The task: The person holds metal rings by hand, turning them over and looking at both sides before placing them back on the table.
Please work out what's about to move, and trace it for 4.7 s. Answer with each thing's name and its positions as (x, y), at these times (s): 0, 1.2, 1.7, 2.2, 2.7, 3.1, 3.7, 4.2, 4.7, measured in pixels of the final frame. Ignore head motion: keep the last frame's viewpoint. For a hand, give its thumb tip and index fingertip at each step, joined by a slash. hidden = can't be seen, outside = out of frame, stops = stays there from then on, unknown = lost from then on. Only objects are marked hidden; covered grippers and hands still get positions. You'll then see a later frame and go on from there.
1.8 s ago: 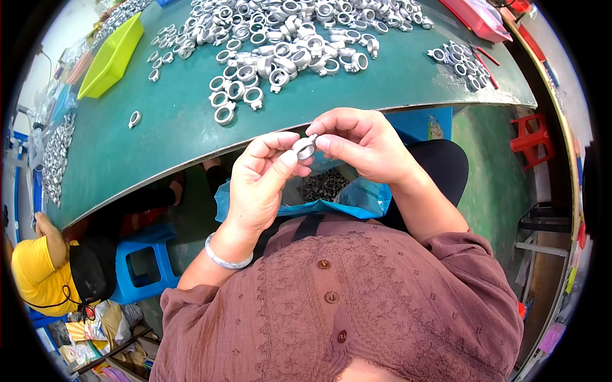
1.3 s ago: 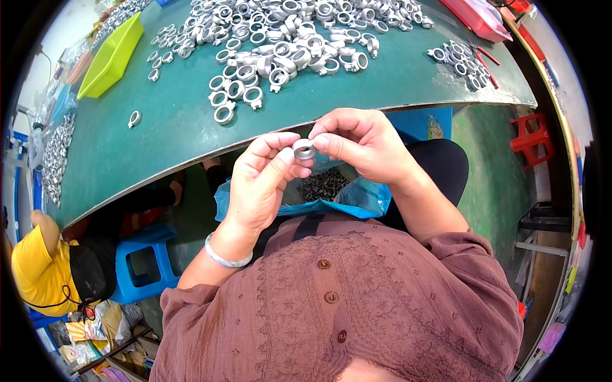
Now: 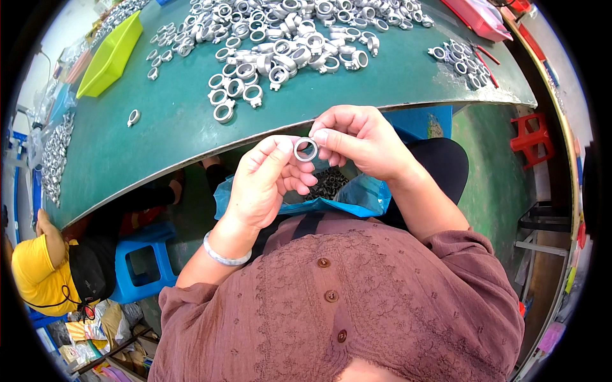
silver metal ring: (305, 150) (314, 149) (316, 150) (315, 172) hidden hidden hidden hidden hidden
silver metal ring: (252, 94) (252, 94) (252, 94) (252, 94) (265, 97) (271, 134) (286, 143) (290, 143) (296, 147)
left hand: (282, 140)/(303, 145) (308, 157)/(306, 134) (311, 162)/(304, 133) (316, 185)/(316, 162) (292, 162)/(294, 149) (281, 151)/(267, 116) (292, 158)/(282, 127) (297, 161)/(286, 128) (295, 161)/(290, 133)
right hand: (317, 134)/(314, 138) (332, 137)/(320, 132) (332, 137)/(319, 130) (316, 119)/(308, 111) (270, 110)/(274, 99) (283, 139)/(279, 139) (301, 145)/(289, 145) (310, 136)/(302, 146) (315, 144)/(304, 133)

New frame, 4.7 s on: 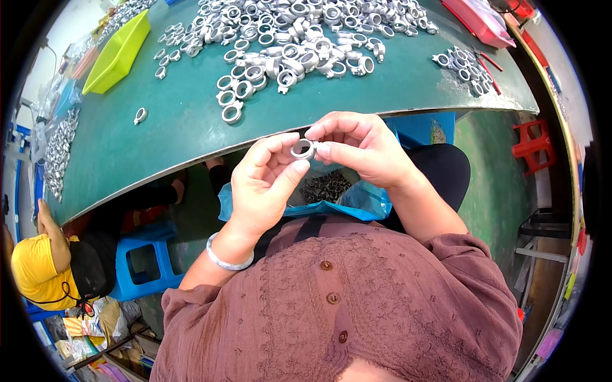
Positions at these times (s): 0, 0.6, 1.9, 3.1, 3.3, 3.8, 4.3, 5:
silver metal ring: (287, 78) (287, 78) (293, 135) (302, 144) (304, 146) (304, 146) hidden hidden
silver metal ring: (309, 60) (309, 60) (309, 60) (309, 60) (309, 60) (309, 60) (309, 60) (290, 98)
left hand: (301, 163)/(297, 135) (309, 170)/(299, 137) (297, 152)/(287, 124) (296, 159)/(289, 130) (299, 159)/(292, 129) (306, 164)/(290, 125) (315, 181)/(316, 160) (293, 139)/(285, 113)
right hand: (322, 147)/(311, 136) (325, 148)/(312, 126) (306, 144)/(301, 143) (317, 132)/(308, 144) (321, 139)/(311, 138) (324, 142)/(314, 129) (311, 98)/(305, 85) (303, 109)/(304, 104)

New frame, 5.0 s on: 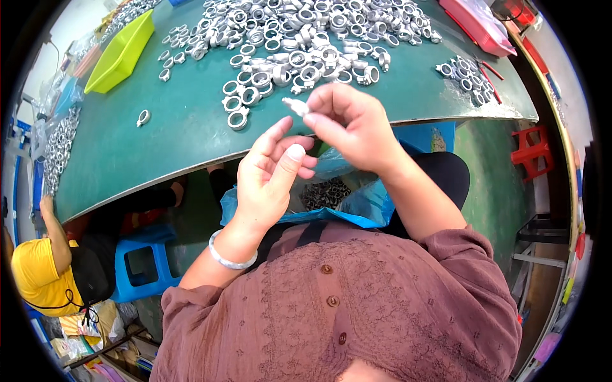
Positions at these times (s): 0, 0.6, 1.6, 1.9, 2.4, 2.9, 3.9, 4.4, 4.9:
silver metal ring: (297, 107) (309, 144) (312, 149) (313, 150) (313, 150) (313, 151) (316, 156) (317, 157) (329, 189)
left hand: (298, 147)/(290, 120) (307, 159)/(303, 128) (306, 164)/(297, 135) (303, 164)/(298, 136) (309, 165)/(298, 129) (311, 167)/(297, 130) (313, 171)/(308, 139) (313, 172)/(308, 150) (322, 195)/(324, 182)
right hand: (310, 117)/(310, 112) (323, 156)/(323, 142) (329, 148)/(321, 139) (329, 148)/(323, 139) (330, 152)/(322, 139) (329, 151)/(324, 139) (332, 154)/(324, 137) (331, 157)/(324, 141) (341, 105)/(336, 95)

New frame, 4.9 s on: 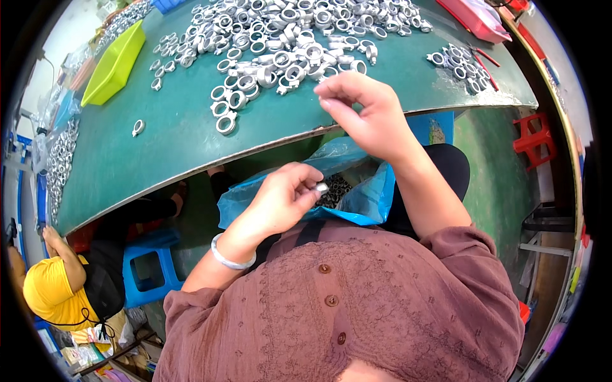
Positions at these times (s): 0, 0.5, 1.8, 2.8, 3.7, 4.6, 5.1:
silver metal ring: (295, 74) (296, 77) (293, 146) (291, 154) (293, 148) (296, 151) (303, 152)
left hand: (317, 193)/(318, 180) (314, 187)/(314, 170) (298, 159)/(296, 129) (302, 161)/(290, 144) (296, 156)/(292, 134) (301, 162)/(299, 141) (290, 155)/(297, 139)
right hand: (327, 103)/(321, 92) (303, 96)/(298, 82) (309, 155)/(299, 156) (310, 151)/(299, 157) (311, 141)/(306, 148) (312, 141)/(308, 149) (318, 138)/(310, 141)

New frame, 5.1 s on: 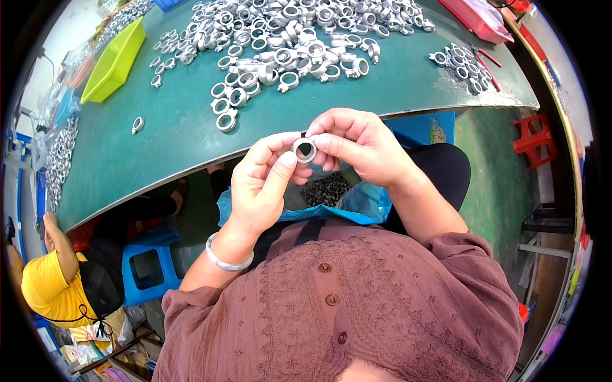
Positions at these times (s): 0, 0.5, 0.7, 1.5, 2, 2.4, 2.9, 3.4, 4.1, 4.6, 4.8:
silver metal ring: (304, 150) (305, 147) (304, 147) (301, 150) (304, 153) (304, 155) (309, 163) hidden hidden hidden hidden
silver metal ring: (289, 80) (289, 80) (289, 80) (289, 80) (289, 80) (289, 80) (289, 80) (288, 81) (292, 134) (300, 142) (301, 143)
left hand: (290, 153)/(298, 137) (290, 154)/(297, 138) (286, 153)/(296, 137) (303, 167)/(290, 129) (301, 170)/(293, 130) (301, 170)/(292, 129) (309, 177)/(310, 152) (313, 181)/(315, 161) (295, 148)/(291, 117) (303, 155)/(297, 124) (304, 157)/(300, 125)
right hand: (319, 136)/(312, 139) (322, 141)/(314, 139) (321, 143)/(313, 138) (320, 147)/(312, 139) (323, 151)/(314, 142) (324, 152)/(314, 142) (323, 146)/(317, 139) (304, 87)/(301, 81) (307, 140)/(303, 141) (316, 147)/(307, 145) (317, 149)/(308, 148)

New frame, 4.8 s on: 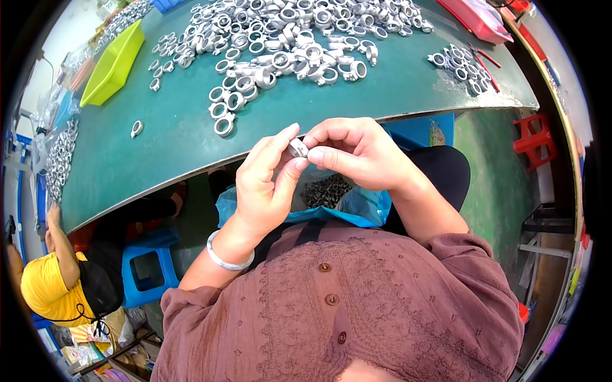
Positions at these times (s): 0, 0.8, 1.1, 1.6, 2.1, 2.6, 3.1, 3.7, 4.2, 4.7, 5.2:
silver metal ring: (298, 148) (300, 153) (325, 136) (366, 110) (455, 66) hidden hidden hidden hidden hidden hidden
silver metal ring: (371, 53) (371, 53) (371, 53) (371, 53) (371, 53) (371, 53) (373, 57) (298, 98) stops
left hand: (302, 161)/(297, 129) (308, 163)/(301, 135) (316, 166)/(303, 145) (313, 155)/(310, 129) (303, 147)/(303, 133) (294, 132)/(297, 118) (301, 122)/(303, 108) (293, 112)/(294, 93) (294, 111)/(291, 93) (303, 116)/(292, 98) (301, 120)/(273, 66)
right hand: (315, 153)/(306, 152) (319, 148)/(307, 151) (319, 143)/(308, 148) (372, 103)/(365, 103) (451, 63)/(453, 56) (389, 58)/(383, 53) (385, 68)/(380, 62) (313, 101)/(302, 98) (310, 106)/(295, 91) (312, 110)/(303, 92) (319, 107)/(306, 94)

